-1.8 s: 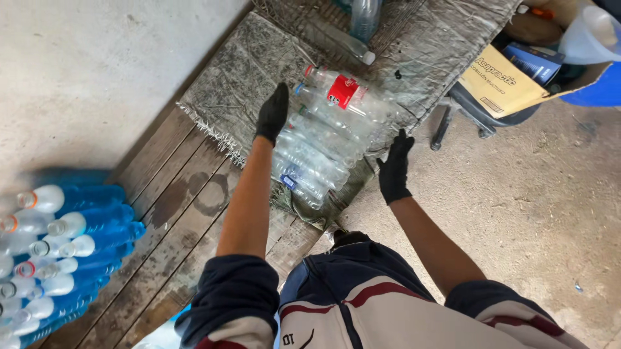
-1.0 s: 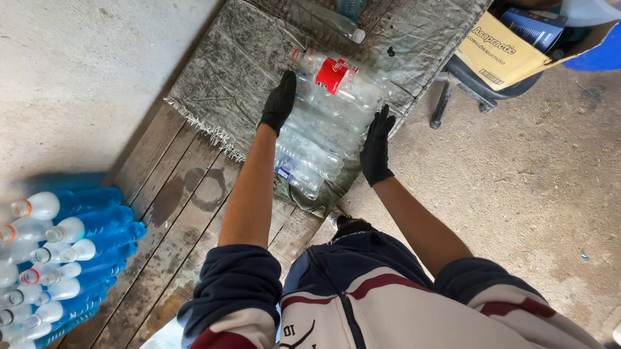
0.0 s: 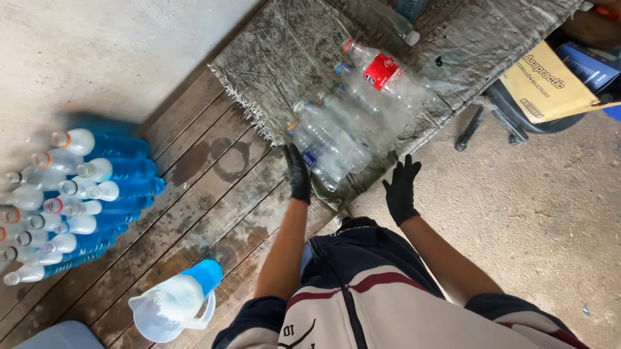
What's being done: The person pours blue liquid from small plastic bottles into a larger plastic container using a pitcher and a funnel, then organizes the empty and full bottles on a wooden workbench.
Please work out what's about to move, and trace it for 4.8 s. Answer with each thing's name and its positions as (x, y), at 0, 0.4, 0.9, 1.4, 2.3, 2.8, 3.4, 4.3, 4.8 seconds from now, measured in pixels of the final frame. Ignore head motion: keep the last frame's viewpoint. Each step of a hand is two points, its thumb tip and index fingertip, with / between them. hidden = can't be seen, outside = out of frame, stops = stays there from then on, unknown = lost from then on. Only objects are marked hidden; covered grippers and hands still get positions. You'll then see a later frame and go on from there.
translucent plastic pitcher: (177, 300) (177, 300) (177, 300) (177, 300) (174, 299) (148, 308) (86, 310) outside outside
left hand: (298, 159)/(296, 142) (322, 150)/(300, 147) (295, 172)/(274, 164) (229, 326)/(237, 328) outside outside outside outside outside
right hand: (426, 164)/(414, 155) (412, 169)/(403, 156) (393, 181)/(381, 179) (291, 259)/(282, 252) (199, 301)/(203, 316) (186, 304)/(185, 309) (118, 312)/(113, 305) unknown

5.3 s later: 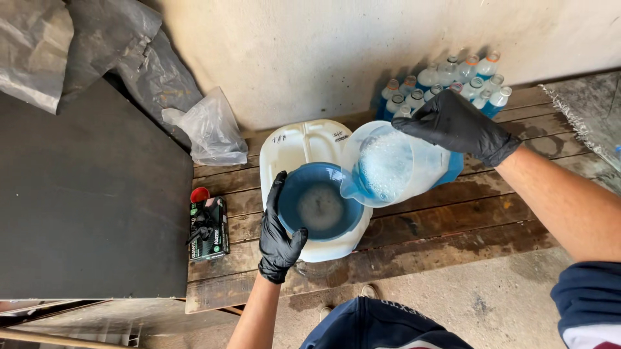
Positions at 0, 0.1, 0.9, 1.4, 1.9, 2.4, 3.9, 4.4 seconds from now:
translucent plastic pitcher: (398, 163) (399, 164) (387, 164) (382, 163) (377, 161) (372, 158) (369, 137) (367, 135)
left hand: (313, 221)/(277, 180) (313, 220)/(277, 179) (302, 227)/(276, 182) stops
right hand: (398, 127)/(407, 129) (395, 126)/(414, 129) (385, 135)/(413, 140) (380, 136)/(407, 138) (377, 139)/(401, 134) (368, 139)/(404, 140) (362, 151)/(400, 139) (360, 158)/(394, 141)

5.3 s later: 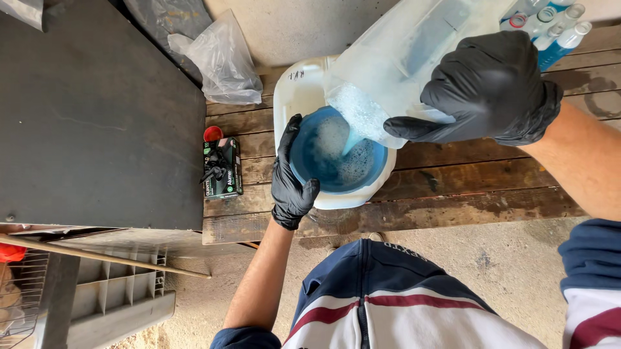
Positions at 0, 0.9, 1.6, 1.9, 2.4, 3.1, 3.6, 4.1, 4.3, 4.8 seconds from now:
translucent plastic pitcher: (408, 68) (484, 129) (535, 256) (587, 262) (592, 219) (598, 147) (592, 153) stops
slim clear plastic bottle: hidden hidden (527, 58) (527, 58) (527, 58) (527, 58) (527, 58) (523, 54) (524, 57) (536, 97)
ribbed clear plastic bottle: hidden hidden (542, 58) (542, 58) (542, 58) (542, 58) (542, 58) (537, 55) (546, 56) (573, 95)
left hand: (318, 179)/(291, 123) (312, 182)/(288, 124) (397, 290)/(371, 286) (494, 246)/(490, 256) (596, 212)/(575, 201) (568, 140)/(567, 124) (600, 69)/(578, 71) (581, 27)/(561, 22) (576, 34)/(562, 28) (585, 76)/(580, 61)
right hand: (389, 127)/(438, 93) (546, 143)/(537, 174) (591, 279)/(592, 279) outside (590, 246)/(586, 238) (616, 180)/(618, 174) outside (577, 33)/(586, 17) (588, 34)/(596, 20) outside

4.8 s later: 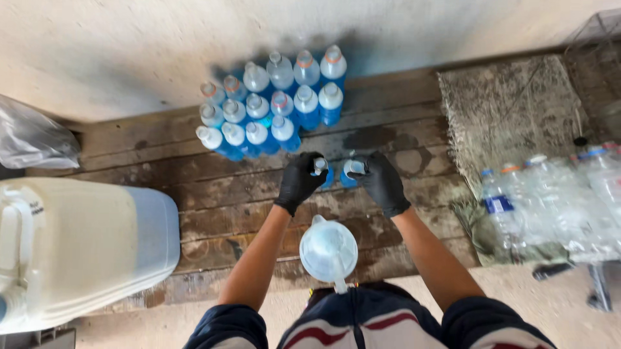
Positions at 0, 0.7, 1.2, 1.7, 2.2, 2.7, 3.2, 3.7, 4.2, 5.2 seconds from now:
slim clear plastic bottle: (321, 172) (321, 177) (299, 191) (267, 235) (262, 254) (259, 249) (257, 249) (254, 248) (253, 246) (253, 238)
ribbed clear plastic bottle: (352, 172) (355, 179) (365, 188) (402, 236) (409, 251) (409, 245) (413, 243) (418, 245) (419, 257) (416, 238)
left hand: (326, 171)/(322, 155) (335, 183)/(322, 164) (315, 196)/(302, 175) (275, 257)/(269, 232) (261, 280)/(266, 255) (256, 277)/(268, 245) (250, 275)/(266, 247) (248, 272)/(264, 249) (246, 263)/(264, 250) (249, 250)/(271, 236)
right hand: (348, 173)/(354, 158) (340, 187)/(350, 169) (353, 204)/(358, 183) (405, 265)/(398, 237) (403, 295)/(395, 254) (406, 292)/(394, 242) (410, 290)/(398, 243) (417, 290)/(400, 243) (413, 310)/(400, 264) (432, 315)/(416, 279)

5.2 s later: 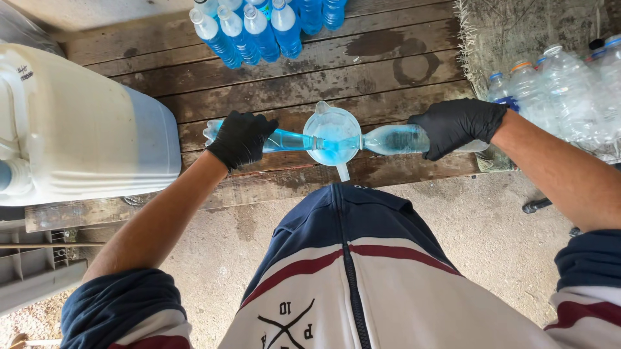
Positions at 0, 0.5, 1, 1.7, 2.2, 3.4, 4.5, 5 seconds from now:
slim clear plastic bottle: (258, 139) (258, 137) (254, 132) (258, 108) (270, 97) (273, 110) (562, 90) (576, 87)
ribbed clear plastic bottle: (420, 140) (422, 136) (423, 133) (412, 125) (407, 123) (398, 136) (586, 117) (575, 97)
left hand: (255, 137)/(278, 123) (254, 136)/(278, 120) (251, 126)/(275, 112) (272, 99)/(275, 106) (290, 94)/(289, 99) (279, 110)/(295, 90) (573, 85)/(531, 70) (587, 78)/(546, 80)
right hand: (433, 194)/(420, 167) (430, 191)/(416, 166) (430, 187)/(414, 164) (418, 149)/(400, 128) (417, 145)/(411, 124) (401, 167)/(394, 130) (602, 125)/outside (619, 96)/outside

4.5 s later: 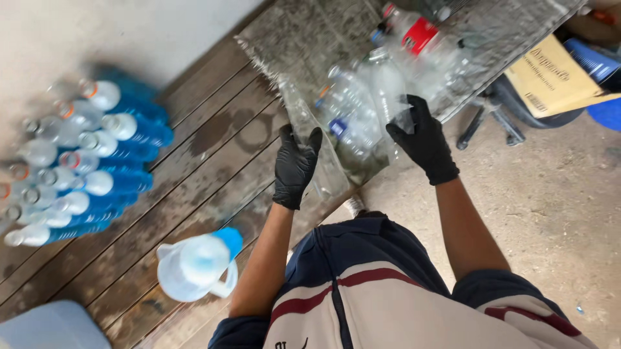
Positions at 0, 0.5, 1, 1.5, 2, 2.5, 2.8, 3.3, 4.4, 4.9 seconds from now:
slim clear plastic bottle: (312, 141) (342, 113) (355, 98) (374, 90) stops
ribbed clear plastic bottle: (394, 102) (384, 84) (382, 80) (371, 85) (374, 81) (380, 75) (383, 69) (374, 87) stops
left hand: (321, 128)/(294, 124) (348, 97)/(328, 108) (367, 93)/(347, 102) (334, 113)/(321, 121) (350, 130)/(328, 120) (359, 102)/(330, 119) (353, 109)/(327, 120) (327, 112)/(304, 114) (298, 168)/(271, 170) (289, 217)/(274, 210)
right hand: (385, 126)/(403, 95) (393, 84)/(404, 53) (396, 111)/(401, 71) (401, 115)/(410, 78) (392, 102)/(408, 70) (418, 97)/(422, 71) (421, 94)/(427, 68) (430, 102)/(433, 75) (402, 160)/(411, 161) (351, 208)/(366, 207)

